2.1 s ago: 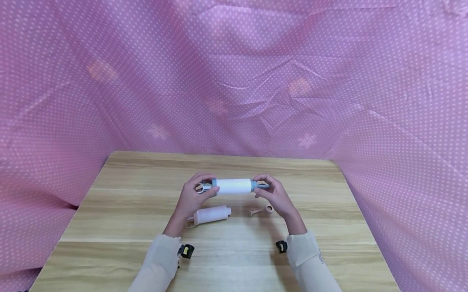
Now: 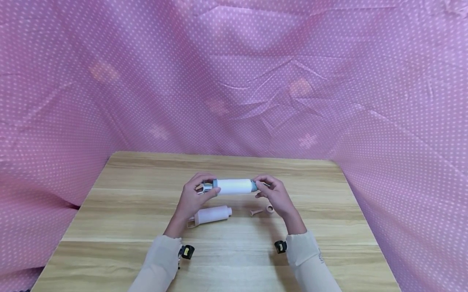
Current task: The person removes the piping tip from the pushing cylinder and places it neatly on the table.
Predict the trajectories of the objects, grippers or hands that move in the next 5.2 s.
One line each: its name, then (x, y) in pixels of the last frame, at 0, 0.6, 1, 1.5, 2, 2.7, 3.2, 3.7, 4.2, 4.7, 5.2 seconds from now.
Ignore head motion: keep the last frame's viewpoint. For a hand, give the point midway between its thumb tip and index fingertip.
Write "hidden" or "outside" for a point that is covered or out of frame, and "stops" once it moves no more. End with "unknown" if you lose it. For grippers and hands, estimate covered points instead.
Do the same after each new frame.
white piping cylinder with blue collar: (231, 187) (226, 180) (216, 174) (216, 185) stops
blue screw ring: (254, 186) (256, 179) (257, 180) (261, 182) (260, 184) (256, 182) (250, 182) (241, 187) (238, 189) stops
blue piping tip: (265, 185) (267, 181) hidden hidden hidden hidden (259, 183) (249, 188) (247, 190) stops
left hand: (214, 184) (209, 178) (200, 171) (200, 179) (202, 182) (201, 176) (219, 182) (232, 187) stops
right hand: (251, 182) (253, 179) (255, 179) (258, 181) (258, 182) (254, 181) (247, 181) (238, 186) (235, 189) (236, 189) (239, 190)

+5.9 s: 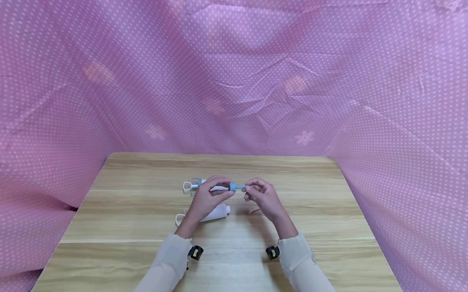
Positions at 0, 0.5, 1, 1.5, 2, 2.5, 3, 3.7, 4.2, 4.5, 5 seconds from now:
blue screw ring: (233, 187) (233, 186) (234, 188) (234, 189) (234, 188) (236, 189) (237, 190) (238, 192) (239, 192) (239, 192) (242, 189)
blue piping tip: (241, 187) (239, 185) (240, 188) (239, 189) (234, 188) (231, 189) (232, 190) (232, 193) (233, 192) stops

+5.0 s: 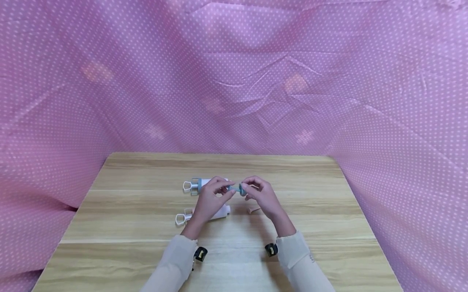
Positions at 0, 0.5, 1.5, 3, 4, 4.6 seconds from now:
blue screw ring: (242, 189) (251, 187) (262, 180) (265, 186) stops
blue piping tip: (235, 190) (234, 181) (246, 176) (252, 186) stops
left hand: (231, 187) (229, 179) (241, 175) (245, 183) (245, 183) (250, 178)
right hand: (239, 184) (247, 182) (257, 179) (258, 185) stops

